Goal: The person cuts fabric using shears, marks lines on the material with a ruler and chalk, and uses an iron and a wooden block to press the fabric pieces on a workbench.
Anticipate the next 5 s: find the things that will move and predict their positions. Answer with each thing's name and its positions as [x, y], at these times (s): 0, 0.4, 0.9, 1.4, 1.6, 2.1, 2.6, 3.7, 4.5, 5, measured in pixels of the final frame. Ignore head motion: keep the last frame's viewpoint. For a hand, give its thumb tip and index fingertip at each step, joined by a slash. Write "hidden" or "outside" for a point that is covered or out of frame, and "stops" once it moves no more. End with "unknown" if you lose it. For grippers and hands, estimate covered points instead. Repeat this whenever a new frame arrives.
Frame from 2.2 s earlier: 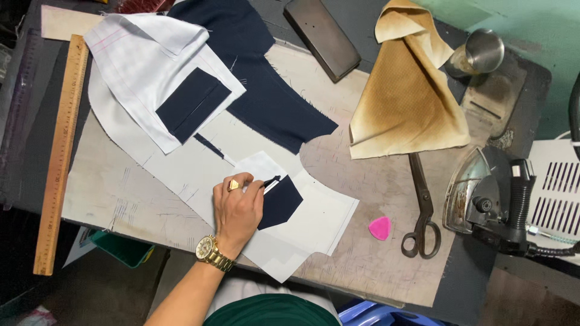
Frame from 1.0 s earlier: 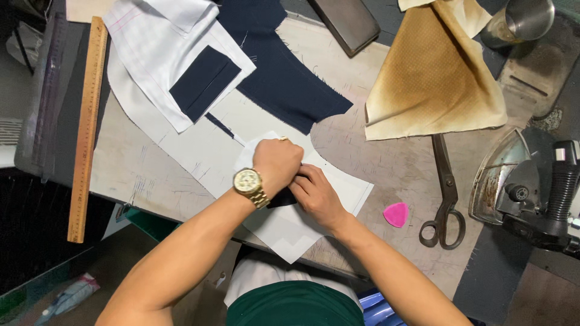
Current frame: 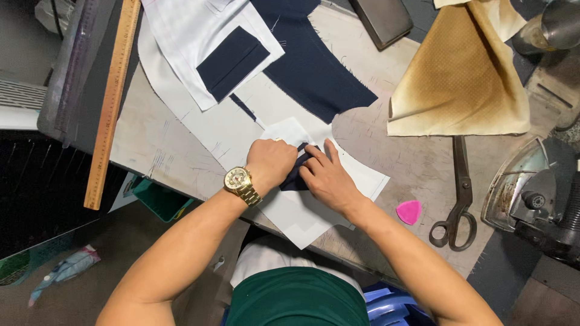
left hand: [284, 158]/[281, 161] [279, 161]/[276, 161] [280, 158]/[278, 157] [269, 166]/[262, 171] [270, 164]/[264, 171] [265, 160]/[262, 168] [268, 166]/[268, 170] [272, 165]/[269, 167] [269, 164]/[265, 169] [267, 166]/[264, 170]
right hand: [303, 171]/[305, 171] [283, 183]/[285, 181] [283, 182]/[283, 180] [292, 180]/[284, 180] [292, 180]/[287, 180] [283, 183]/[286, 185] [286, 169]/[282, 168] [280, 186]/[281, 181] [283, 190]/[281, 188] [278, 182]/[279, 182]

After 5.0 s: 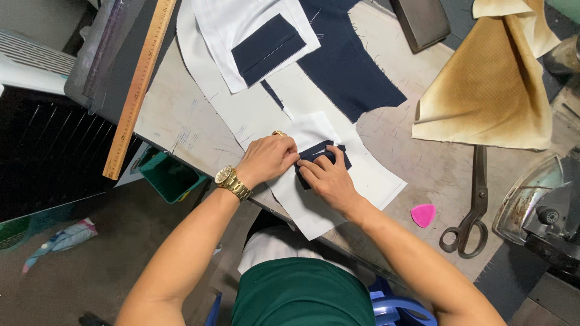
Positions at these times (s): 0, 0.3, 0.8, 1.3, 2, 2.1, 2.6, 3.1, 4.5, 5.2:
left hand: [294, 152]/[290, 156] [292, 152]/[287, 155] [290, 151]/[289, 155] [297, 153]/[291, 152] [304, 149]/[329, 139] [309, 133]/[329, 126] [303, 144]/[321, 113] [299, 131]/[302, 113] [302, 144]/[312, 146] [328, 162]/[346, 143]
right hand: [303, 169]/[303, 170] [302, 168]/[303, 169] [303, 166]/[303, 167] [310, 168]/[311, 171] [319, 157]/[327, 150] [315, 156]/[323, 147] [331, 158]/[334, 153] [311, 157]/[327, 149] [364, 207]/[391, 211] [375, 214]/[400, 215]

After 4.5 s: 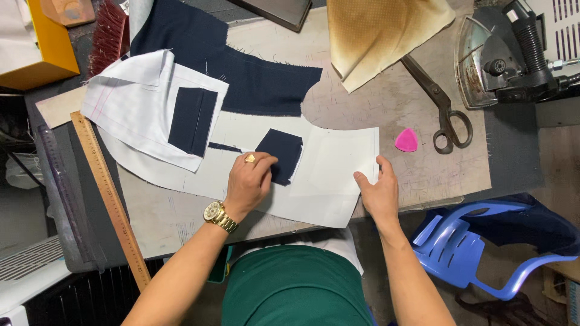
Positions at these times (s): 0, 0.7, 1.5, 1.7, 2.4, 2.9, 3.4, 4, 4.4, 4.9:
dark wooden pressing block: [276, 10] [276, 10] outside outside [245, 157] [204, 193] [199, 191] [194, 195] [195, 194] [291, 162]
steam iron: [504, 63] [504, 63] [504, 63] [504, 63] [544, 65] [316, 157] [303, 163] [294, 171] [297, 164] [393, 124]
left hand: [269, 166]/[278, 161] [299, 162]/[301, 138] [263, 23]/outside [269, 19]/outside [266, 169]/[237, 153] [226, 196]/[203, 188] [224, 195]/[202, 188] [220, 195]/[199, 189] [222, 197]/[200, 189] [308, 168]/[294, 152]
right hand: [354, 173]/[377, 158] [366, 171]/[386, 156] [496, 66]/[523, 50] [494, 74]/[520, 55] [549, 31]/[561, 48] [317, 181]/[327, 159] [304, 207]/[304, 174] [298, 221]/[299, 187] [304, 212]/[303, 177] [389, 149]/[407, 123]

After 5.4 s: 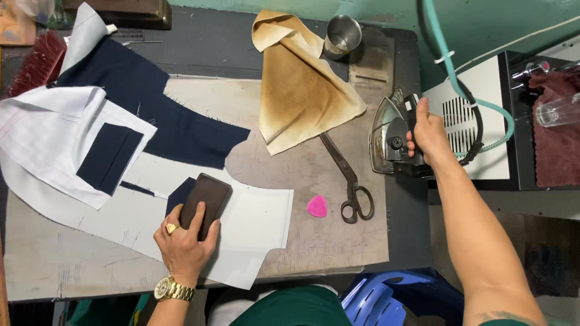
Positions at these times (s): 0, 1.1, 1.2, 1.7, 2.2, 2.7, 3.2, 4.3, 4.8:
navy jacket panel with white interfacing: [145, 170] [145, 170] [145, 170] [145, 170] [145, 170] [148, 178] [144, 203] [137, 199] [134, 196]
dark wooden pressing block: [203, 210] [174, 233] [174, 233] [185, 220] [203, 71] [188, 86] stops
left hand: [216, 220]/[203, 204] [7, 62]/[21, 61] [17, 57]/[31, 57] [211, 233]/[198, 207] [210, 94]/[211, 69] [160, 244]/[154, 207] outside [171, 190]/[170, 173] [158, 192]/[159, 180]
right hand: [423, 97]/[410, 124] outside outside [264, 233]/[272, 228] [292, 235]/[302, 225] [280, 251]/[269, 237] [245, 236]/[243, 235] [280, 215]/[281, 217] [268, 206]/[270, 208]

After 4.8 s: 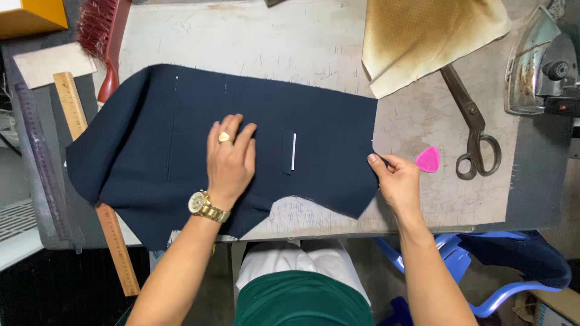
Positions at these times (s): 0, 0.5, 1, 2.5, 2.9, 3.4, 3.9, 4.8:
navy jacket panel with white interfacing: [217, 145] [219, 149] [220, 148] [245, 158] [245, 158] [245, 158] [224, 137] [228, 140]
long grey padded pressing board: hidden hidden hidden hidden hidden [337, 236] [486, 312] [317, 170]
left hand: [253, 142]/[254, 128] [299, 151]/[287, 146] [288, 146]/[287, 148] [250, 234]/[246, 226] [322, 181]/[318, 180] [326, 242]/[322, 240] [367, 215]/[353, 191] [349, 247]/[356, 225]
right hand: [370, 157]/[370, 159] [367, 152]/[367, 154] [368, 151]/[366, 157] [309, 238]/[309, 220] [356, 191]/[356, 180] [388, 235]/[376, 224] outside/[502, 310] [440, 112]/[382, 123]

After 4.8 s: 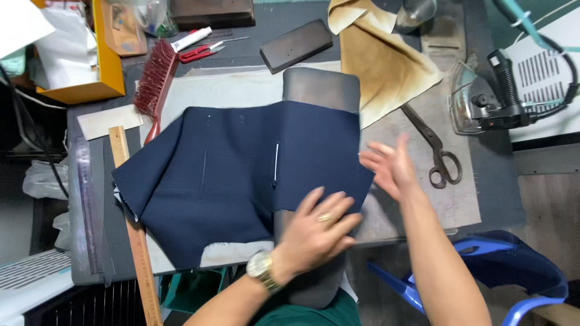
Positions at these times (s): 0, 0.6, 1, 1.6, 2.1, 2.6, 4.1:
navy jacket panel with white interfacing: [240, 172] [240, 175] [267, 176] [272, 180] [274, 170] [279, 161] [300, 172]
long grey padded pressing board: [315, 186] [315, 186] [321, 178] [318, 170] [322, 162] stops
left hand: [347, 232]/[350, 214] [289, 215]/[286, 201] [293, 218]/[288, 206] [301, 211]/[299, 202] [335, 181]/[319, 176] [312, 176]/[310, 170] [390, 196]/[389, 187]
right hand: [399, 136]/[360, 149] [331, 162]/[360, 158] [380, 161]/[390, 172] [351, 166]/[349, 159] [339, 165]/[339, 164] [328, 169]/[328, 166] [359, 120]/[362, 118]

